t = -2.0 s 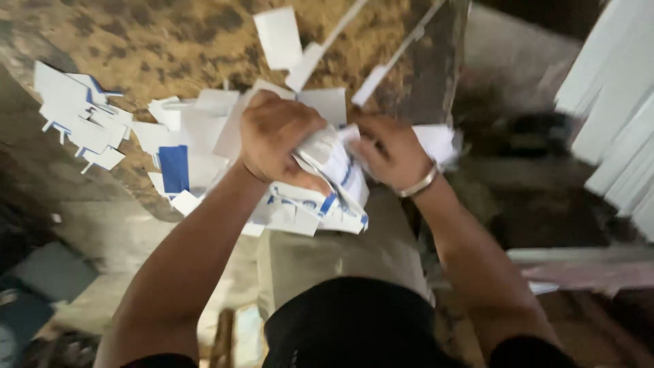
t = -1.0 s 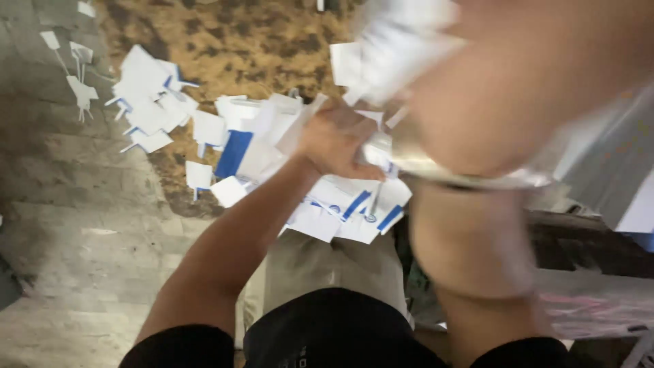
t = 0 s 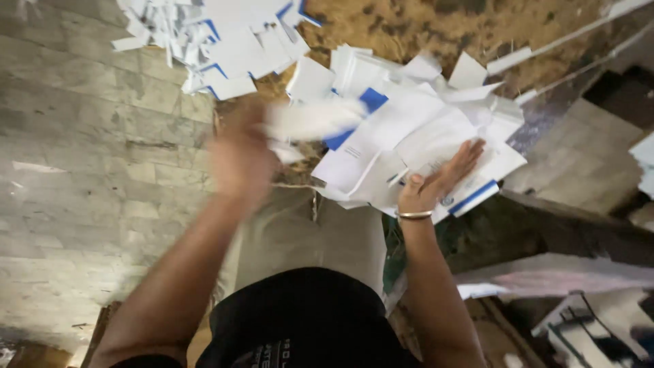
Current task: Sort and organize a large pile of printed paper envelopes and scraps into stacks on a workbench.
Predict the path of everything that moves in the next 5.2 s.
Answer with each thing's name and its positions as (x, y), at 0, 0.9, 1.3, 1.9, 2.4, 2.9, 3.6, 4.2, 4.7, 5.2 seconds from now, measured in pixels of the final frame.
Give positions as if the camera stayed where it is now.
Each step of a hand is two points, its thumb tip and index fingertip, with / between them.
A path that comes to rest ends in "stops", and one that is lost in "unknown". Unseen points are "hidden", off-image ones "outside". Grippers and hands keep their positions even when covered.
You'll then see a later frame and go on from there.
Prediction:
stack of white and blue printed envelopes: (414, 148) (424, 156) (399, 129) (412, 128) (414, 134) (416, 120) (413, 147) (403, 141) (401, 136) (415, 131)
handful of white and blue paper offcuts: (312, 120) (269, 27) outside stops
left hand: (261, 124)/(265, 113) (245, 32)/outside (347, 149)/(296, 83) (348, 151)/(306, 93) (352, 159)/(340, 116) (369, 162)/(315, 105) (367, 144)/(319, 100) (344, 119)/(306, 95) (332, 111)/(299, 91) (355, 116)/(315, 91)
right hand: (415, 171)/(470, 140) (450, 177)/(483, 172) (450, 177)/(488, 177) (450, 168)/(476, 161) (474, 177)/(476, 170) (462, 138)/(492, 108) (451, 192)/(476, 154) (442, 185)/(471, 141) (459, 178)/(471, 130) (456, 177)/(500, 126)

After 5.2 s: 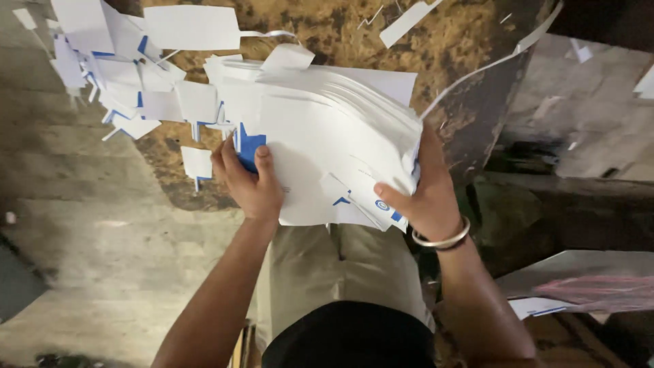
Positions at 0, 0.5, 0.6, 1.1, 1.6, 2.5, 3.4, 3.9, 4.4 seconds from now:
stack of white and blue printed envelopes: (327, 148) (330, 148) (329, 149) (327, 154) (356, 156) (336, 172) (314, 169) (370, 133) (352, 139)
left hand: (265, 148)/(232, 134) (264, 148)/(234, 134) (262, 150)/(235, 136) (256, 154)/(228, 139) (287, 179)/(223, 128) (260, 197)/(211, 102) (275, 185)/(242, 141) (267, 227)/(211, 194) (307, 197)/(294, 175)
right hand: (377, 187)/(413, 122) (394, 158)/(420, 111) (393, 164)/(417, 112) (396, 172)/(417, 104) (431, 182)/(442, 142) (475, 164)/(508, 101) (363, 198)/(338, 148) (405, 178)/(415, 121) (403, 144)/(406, 118)

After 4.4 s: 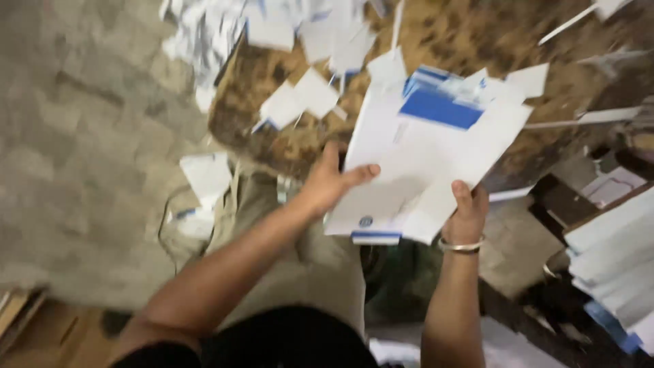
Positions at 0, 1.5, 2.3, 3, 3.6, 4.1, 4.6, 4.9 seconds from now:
stack of white and blue printed envelopes: (429, 158) (514, 186) (503, 175) (394, 167) (385, 157) (397, 149) (406, 142) (402, 150)
wad of white corner offcuts: hidden hidden hidden hidden hidden hidden (392, 84) (395, 120)
left hand: (381, 181)/(352, 153) (444, 203)/(501, 93) (441, 204)/(476, 127) (386, 146)/(352, 64) (392, 105)/(389, 92) (400, 119)/(415, 75) (392, 118)/(386, 77) (403, 134)/(390, 123)
right hand: (460, 186)/(457, 168) (436, 184)/(453, 170) (480, 171)/(501, 150) (414, 137)/(445, 103) (436, 134)/(442, 105) (440, 145)/(438, 113) (431, 139)/(434, 114) (433, 146)/(441, 103)

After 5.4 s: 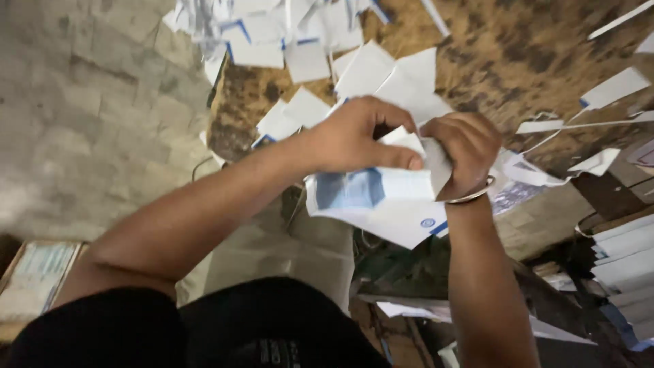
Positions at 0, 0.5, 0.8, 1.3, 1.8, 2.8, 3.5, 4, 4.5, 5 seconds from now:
stack of white and blue printed envelopes: (383, 179) (372, 182) (384, 166) (384, 172) (394, 170) (399, 154) (403, 167) (399, 164) (403, 159) (394, 164)
wad of white corner offcuts: (404, 145) (390, 161) (417, 180) (396, 155) (382, 177) outside hidden hidden hidden hidden
left hand: (414, 169)/(413, 144) (419, 163)/(395, 161) (422, 200)/(390, 184) (400, 170)/(390, 149) (420, 176)/(381, 170) (155, 56)/(51, 24) (386, 109)/(373, 71) (329, 77)/(331, 69) (397, 203)/(378, 151) (259, 106)/(196, 66)
right hand: (410, 151)/(422, 130) (405, 149)/(421, 139) (410, 154)/(421, 143) (405, 157)/(421, 140) (417, 150)/(427, 129) (442, 125)/(448, 116) (418, 149)/(435, 123) (412, 158)/(434, 123) (408, 151)/(432, 123) (408, 167)/(434, 110)

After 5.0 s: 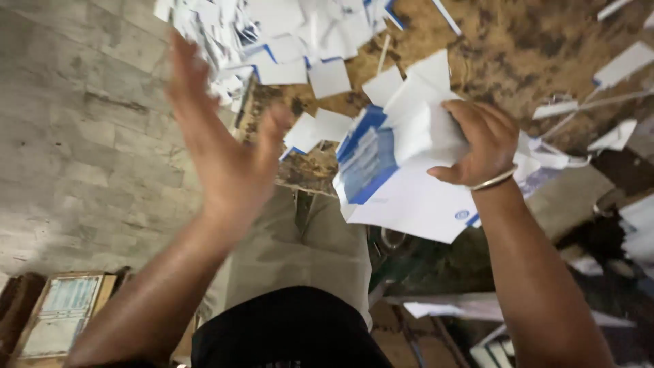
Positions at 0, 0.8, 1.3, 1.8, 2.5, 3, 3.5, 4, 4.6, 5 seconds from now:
stack of white and blue printed envelopes: (409, 164) (400, 182) (408, 192) (415, 179) (405, 231) (537, 288) (548, 278) (537, 239) (539, 255) (579, 288)
left hand: (276, 114)/(212, 75) (377, 215)/(369, 202) (376, 216)/(366, 199) (382, 209)/(375, 192) (359, 236)/(370, 223) (465, 334)/(498, 274) (513, 343)/(578, 281) outside/(593, 367) (588, 313)/(578, 309) (644, 310)/(635, 277)
right hand: (425, 166)/(450, 107) (414, 176)/(443, 99) (430, 188)/(465, 137) (440, 184)/(479, 103) (448, 271)/(482, 235) (522, 295)/(561, 276) (529, 277)/(562, 260) (487, 204)/(505, 190) (504, 216)/(520, 202) (564, 269)/(580, 251)

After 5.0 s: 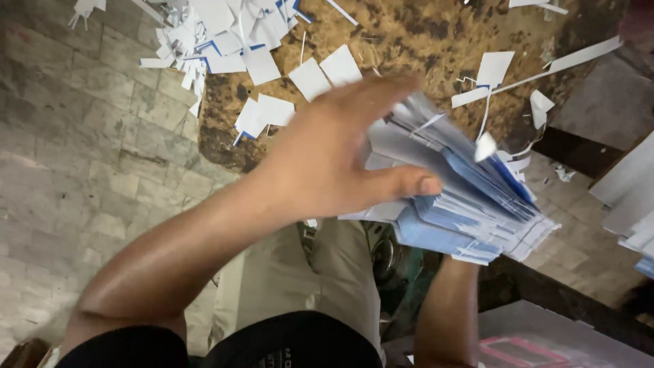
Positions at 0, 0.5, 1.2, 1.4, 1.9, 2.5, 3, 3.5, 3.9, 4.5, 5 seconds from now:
stack of white and blue printed envelopes: (445, 184) (464, 211) (450, 246) (391, 235) (431, 201) (450, 156) (419, 179) (397, 175) (394, 176) (371, 149) (377, 136)
left hand: (399, 124)/(396, 112) (463, 340)/(523, 196) (441, 288)/(467, 231) (383, 249)/(362, 185) (345, 182)/(375, 137) (388, 170)/(406, 124) (372, 173)/(389, 132) (377, 152)/(353, 119) (381, 160)/(362, 137) (335, 141)/(333, 112) (339, 143)/(336, 122)
right hand: (472, 202)/(481, 183) (476, 201)/(483, 184) (483, 234)/(499, 197) (460, 234)/(447, 198) (469, 232)/(493, 212) (452, 200)/(485, 182) (430, 201)/(450, 190) (458, 172)/(478, 164) (416, 111)/(411, 105) (437, 110)/(416, 111) (423, 104)/(411, 107)

